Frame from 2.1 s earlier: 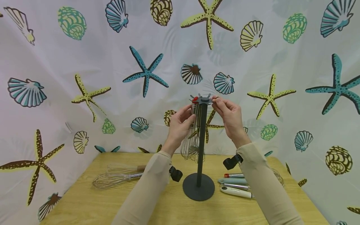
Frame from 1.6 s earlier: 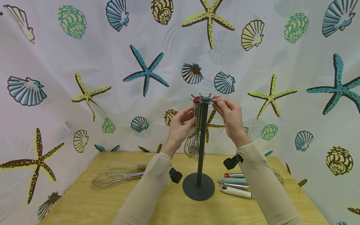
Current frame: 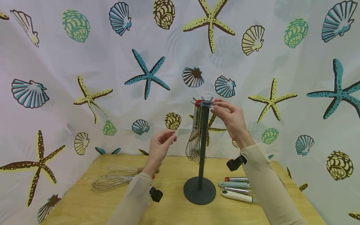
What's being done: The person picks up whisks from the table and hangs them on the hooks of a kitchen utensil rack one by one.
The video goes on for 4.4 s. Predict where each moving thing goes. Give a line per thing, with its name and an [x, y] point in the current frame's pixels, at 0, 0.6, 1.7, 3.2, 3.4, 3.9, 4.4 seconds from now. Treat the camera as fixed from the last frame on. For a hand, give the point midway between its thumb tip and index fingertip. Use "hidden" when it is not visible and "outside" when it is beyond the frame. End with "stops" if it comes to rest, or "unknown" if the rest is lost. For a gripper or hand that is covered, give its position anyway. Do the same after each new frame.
left hand: [167, 131] [166, 135] [164, 137] [156, 145] [155, 146] [151, 151] [150, 157]

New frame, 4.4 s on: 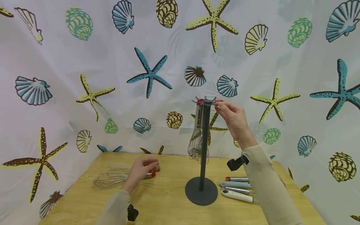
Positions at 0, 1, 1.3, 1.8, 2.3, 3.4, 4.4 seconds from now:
steel whisk with red cap: [125, 178] [125, 178] [125, 178] [125, 178] [124, 179] [126, 184] [130, 186]
left hand: [151, 156] [144, 158] [143, 159] [142, 162] [139, 167] [143, 172] [145, 176]

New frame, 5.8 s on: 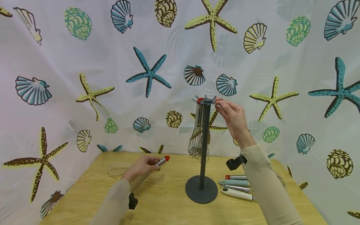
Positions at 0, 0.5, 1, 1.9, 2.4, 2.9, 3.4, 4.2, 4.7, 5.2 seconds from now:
steel whisk with red cap: [145, 175] [151, 169] [155, 164] [162, 157] [166, 154] [171, 151] [175, 149] [180, 141] [181, 137] [183, 133]
left hand: [154, 158] [156, 152] [158, 146] [162, 139] [164, 135] [166, 132] [168, 130] [173, 121] [174, 118] [175, 115]

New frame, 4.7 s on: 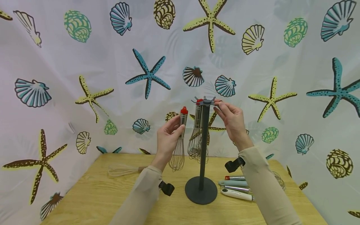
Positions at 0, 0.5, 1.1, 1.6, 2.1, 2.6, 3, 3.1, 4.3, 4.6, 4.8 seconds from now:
steel whisk with red cap: [181, 137] [182, 134] [184, 131] [184, 130] [189, 133] [191, 133] stops
left hand: [173, 119] [174, 116] [177, 113] [179, 112] [184, 114] [185, 114] [185, 117] [184, 119] [171, 135] [165, 137] [162, 139]

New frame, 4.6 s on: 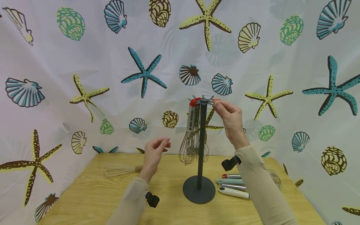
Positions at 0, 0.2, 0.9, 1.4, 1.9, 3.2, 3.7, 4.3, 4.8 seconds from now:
left hand: [161, 136] [159, 138] [151, 145] [149, 148] [147, 151] [142, 159] [142, 162] [143, 166] [143, 167]

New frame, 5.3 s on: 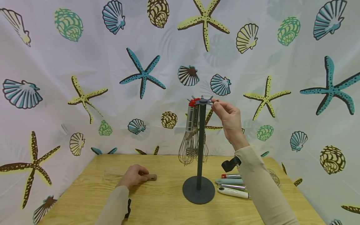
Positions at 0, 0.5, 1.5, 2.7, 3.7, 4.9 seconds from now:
wooden-handled whisk: [130, 178] [132, 180] [139, 174] [148, 160] [158, 156] [168, 143]
left hand: [142, 169] [144, 170] [148, 160] [151, 146] [155, 138] [162, 129]

